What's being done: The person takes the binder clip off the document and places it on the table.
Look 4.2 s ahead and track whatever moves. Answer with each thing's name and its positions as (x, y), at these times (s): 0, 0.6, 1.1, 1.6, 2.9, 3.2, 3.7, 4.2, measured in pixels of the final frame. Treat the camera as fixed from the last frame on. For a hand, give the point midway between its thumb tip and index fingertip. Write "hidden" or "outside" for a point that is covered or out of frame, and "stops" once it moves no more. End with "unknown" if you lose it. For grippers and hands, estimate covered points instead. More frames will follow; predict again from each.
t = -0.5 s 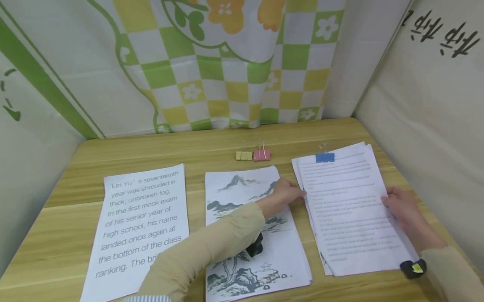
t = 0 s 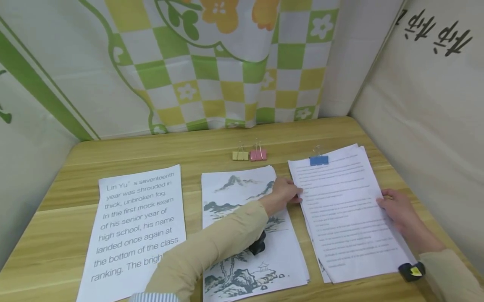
blue binder clip: (319, 160) (321, 162) (325, 163) (325, 163) (325, 163) (325, 153) (302, 148) (282, 156)

